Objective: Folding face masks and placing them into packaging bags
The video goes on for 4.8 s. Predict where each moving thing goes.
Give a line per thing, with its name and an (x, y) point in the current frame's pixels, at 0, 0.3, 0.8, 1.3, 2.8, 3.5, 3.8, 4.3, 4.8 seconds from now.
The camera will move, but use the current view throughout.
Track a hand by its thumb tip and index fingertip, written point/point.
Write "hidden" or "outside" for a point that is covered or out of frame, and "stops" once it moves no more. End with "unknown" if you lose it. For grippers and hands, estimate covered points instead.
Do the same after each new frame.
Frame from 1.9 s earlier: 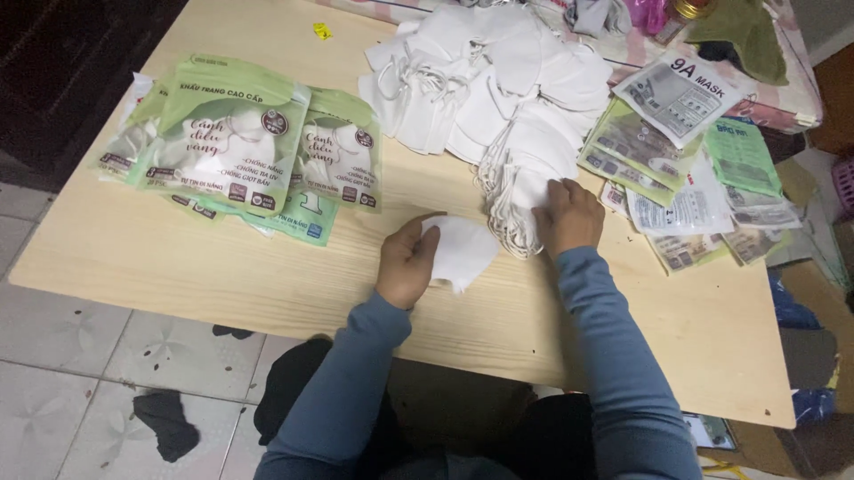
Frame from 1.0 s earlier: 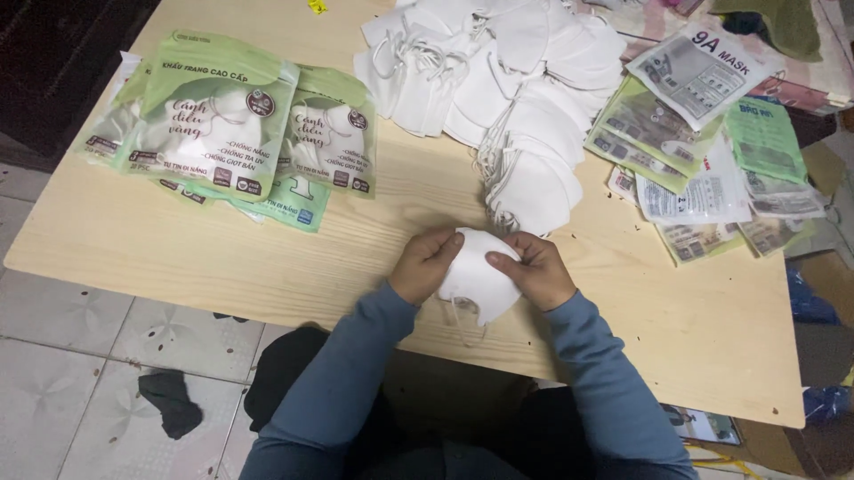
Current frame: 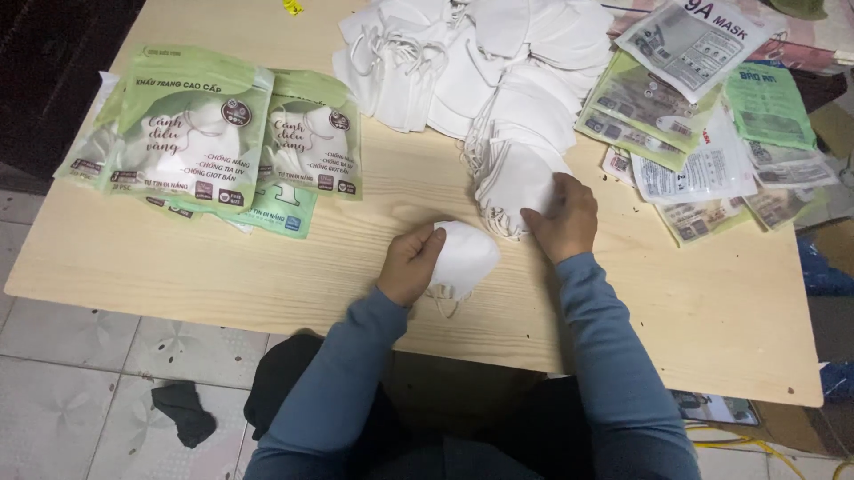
white folded mask: (523, 180) (524, 181) (516, 214) (480, 239) hidden hidden hidden hidden hidden
white folded mask: hidden hidden hidden (530, 182) (512, 219) (469, 252) hidden hidden hidden
white folded mask: hidden hidden hidden hidden hidden (529, 177) (522, 184) (508, 223) (472, 250)
left hand: (435, 231)/(450, 235) (432, 232)/(445, 234) (426, 228)/(438, 230) (421, 219)/(437, 225) (425, 221)/(437, 219) (437, 226)/(448, 223) (436, 227)/(448, 223) (433, 224)/(441, 220) (439, 223)/(448, 221)
right hand: (527, 212)/(558, 176) (530, 210)/(551, 182) (532, 222)/(548, 218) (494, 267)/(495, 239) (542, 212)/(545, 208) (522, 206)/(529, 193) (531, 209)/(557, 182) (545, 210)/(549, 205) (494, 239)/(500, 234)

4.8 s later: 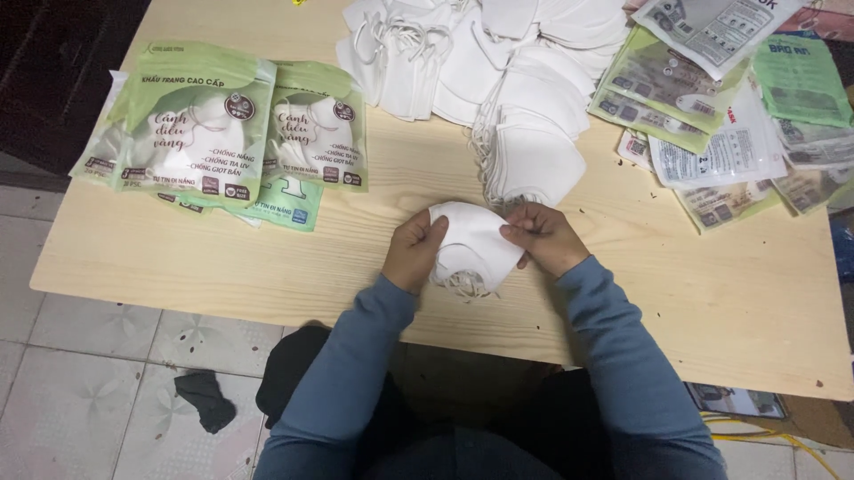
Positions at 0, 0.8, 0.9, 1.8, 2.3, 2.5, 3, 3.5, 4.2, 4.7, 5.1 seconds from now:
white folded mask: (539, 163) (536, 163) (534, 165) (485, 230) (481, 237) (505, 225) (477, 243) hidden hidden hidden hidden
white folded mask: hidden hidden hidden hidden hidden hidden (535, 161) (534, 164) (494, 221) (481, 241) hidden
left hand: (444, 215)/(454, 211) (448, 219)/(455, 211) (444, 218)/(453, 210) (433, 209)/(445, 204) (445, 213)/(455, 212) (443, 213)/(452, 211) (444, 213)/(454, 210) (459, 231)/(466, 216) (435, 210)/(441, 204) (452, 218)/(456, 213) (457, 236)/(446, 188)
right hand: (501, 230)/(508, 224) (556, 186)/(581, 160) (571, 176)/(583, 169) (519, 215)/(526, 207) (515, 218)/(523, 214) (542, 205)/(546, 201) (508, 225)/(513, 219) (543, 190)/(576, 152) (519, 222)/(526, 201) (535, 194)/(547, 181) (547, 191)/(575, 162)

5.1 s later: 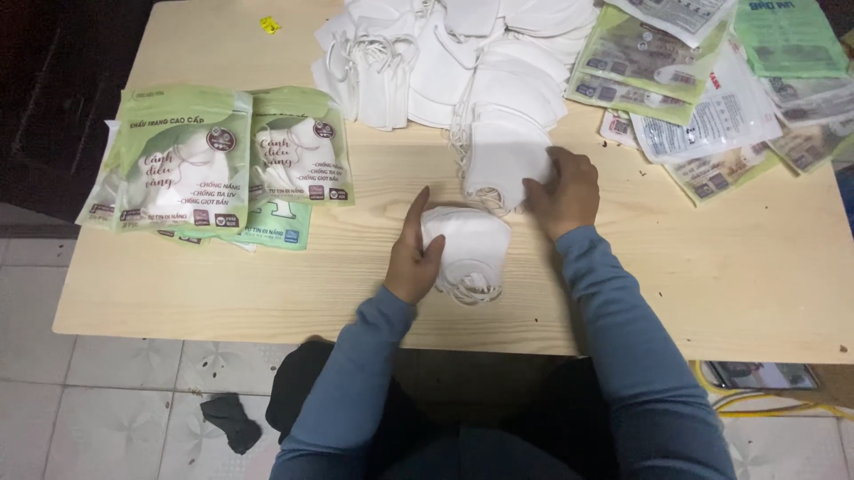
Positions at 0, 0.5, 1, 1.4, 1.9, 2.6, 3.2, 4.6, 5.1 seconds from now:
white folded mask: (508, 159) (514, 164) (469, 242) hidden hidden hidden hidden hidden hidden
white folded mask: hidden hidden (512, 151) (506, 155) (509, 171) (467, 237) hidden hidden hidden
left hand: (439, 237)/(422, 192) (438, 234)/(452, 219) (433, 222)/(441, 221) (443, 227)/(449, 226) (425, 218)/(432, 211) (420, 215)/(426, 239) (425, 214)/(439, 215) (438, 240)/(446, 244) (435, 232)/(441, 224)
right hand: (529, 182)/(553, 150) (559, 162)/(565, 157) (496, 220)/(500, 214) (522, 187)/(551, 149) (544, 168)/(546, 168) (494, 220)/(500, 216) (525, 196)/(526, 191) (567, 238)/(565, 233) (568, 219)/(564, 210)

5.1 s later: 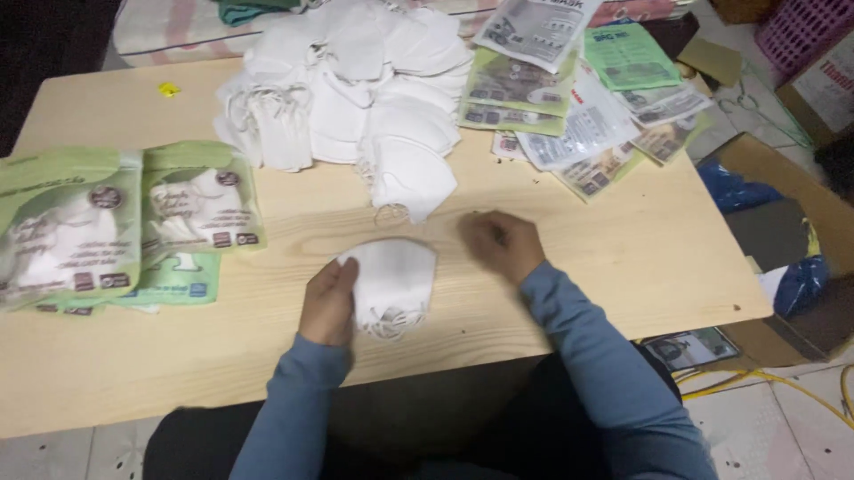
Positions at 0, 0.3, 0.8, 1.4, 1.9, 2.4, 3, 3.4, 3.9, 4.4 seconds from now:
stack of white folded masks: (392, 284) (403, 284) (346, 266) stops
stack of white folded masks: hidden hidden (422, 287) (430, 285) (474, 323) (434, 293) (436, 289) (448, 292) stops
small bunch of white masks: (411, 177) (411, 177) (417, 183) (499, 220) (503, 219) (479, 215) stops
white folded mask: hidden hidden hidden hidden (510, 215) (522, 207) (441, 280) (450, 288) hidden hidden
left hand: (352, 261)/(359, 254) (391, 247)/(398, 249) (391, 268)/(404, 266) (391, 253)/(403, 248) (444, 291)/(455, 293) (403, 267)/(415, 263) (399, 261)/(415, 259) (406, 267)/(418, 263) (415, 270)/(426, 266) (417, 265)/(427, 262)
right hand: (476, 230)/(472, 222) (440, 195)/(463, 161) (441, 191)/(450, 169) (530, 220)/(537, 197) (539, 220)/(548, 202) (561, 195)/(569, 191) (474, 264)/(479, 259) (518, 218)/(537, 186) (517, 228)/(528, 203) (520, 208)/(528, 203)

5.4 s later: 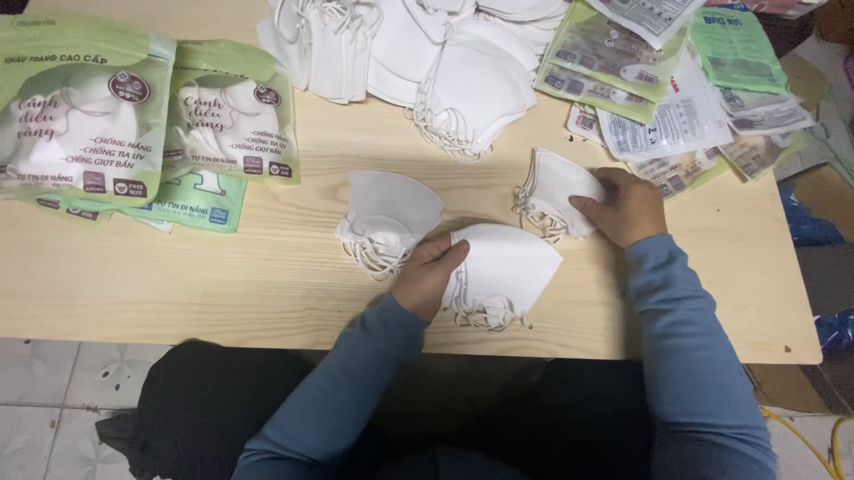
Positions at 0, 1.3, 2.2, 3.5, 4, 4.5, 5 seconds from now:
stack of white folded masks: (502, 271) (502, 274) (497, 270) (495, 273) (495, 271) (484, 279) (501, 274)
white folded mask: hidden (559, 191) (502, 260) hidden hidden hidden hidden
white folded mask: hidden hidden (571, 188) (568, 203) (513, 261) (518, 255) (507, 273)
right hand: (572, 198)/(594, 173) (582, 202)/(593, 188) (514, 259)/(519, 237) (600, 191)/(614, 182) (536, 237)/(540, 231) (553, 226)/(555, 218) (522, 242)/(526, 237)

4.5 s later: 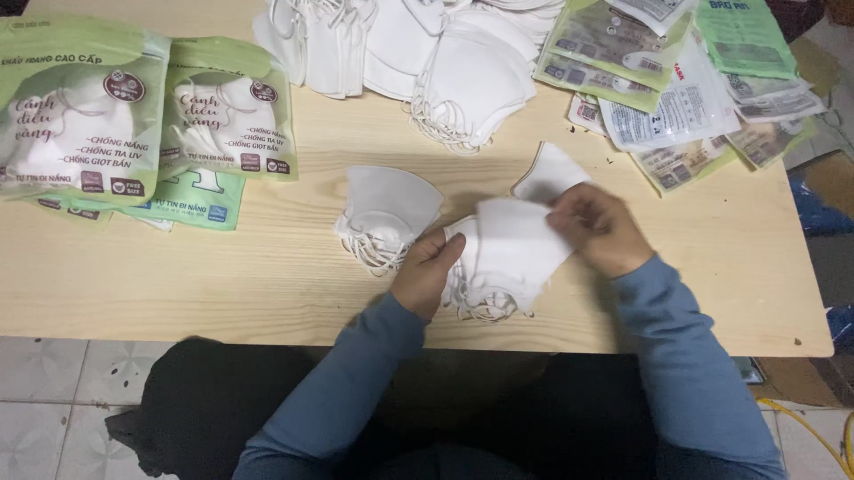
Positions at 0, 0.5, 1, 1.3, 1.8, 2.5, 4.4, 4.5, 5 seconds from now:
stack of white folded masks: (388, 213) (388, 213) (388, 213) (388, 213) (388, 213) (388, 213) (572, 169) (596, 195) (572, 195)
stack of white folded masks: (483, 273) (500, 268) (500, 267) (499, 268) (493, 268) (484, 271) (485, 242) (479, 227) (463, 212)
small bunch of white masks: (551, 173) (551, 173) (562, 182) (576, 179) (503, 254) hidden hidden hidden hidden
white folded mask: (518, 248) (506, 267) hidden hidden hidden hidden hidden hidden hidden
left hand: (460, 228)/(473, 230) (463, 237)/(472, 239) (461, 244)/(448, 202) (466, 244)/(481, 234) (457, 232)/(466, 249) (458, 233)/(461, 237) (461, 213)/(456, 227) (445, 197)/(451, 200) (431, 180)/(423, 195)
right hand: (553, 218)/(556, 210) (522, 235)/(526, 230) (570, 197)/(598, 174) (598, 176)/(613, 154) (522, 241)/(524, 225) (554, 223)/(554, 217) (630, 192)/(613, 166) (615, 192)/(625, 182) (589, 194)/(609, 147)

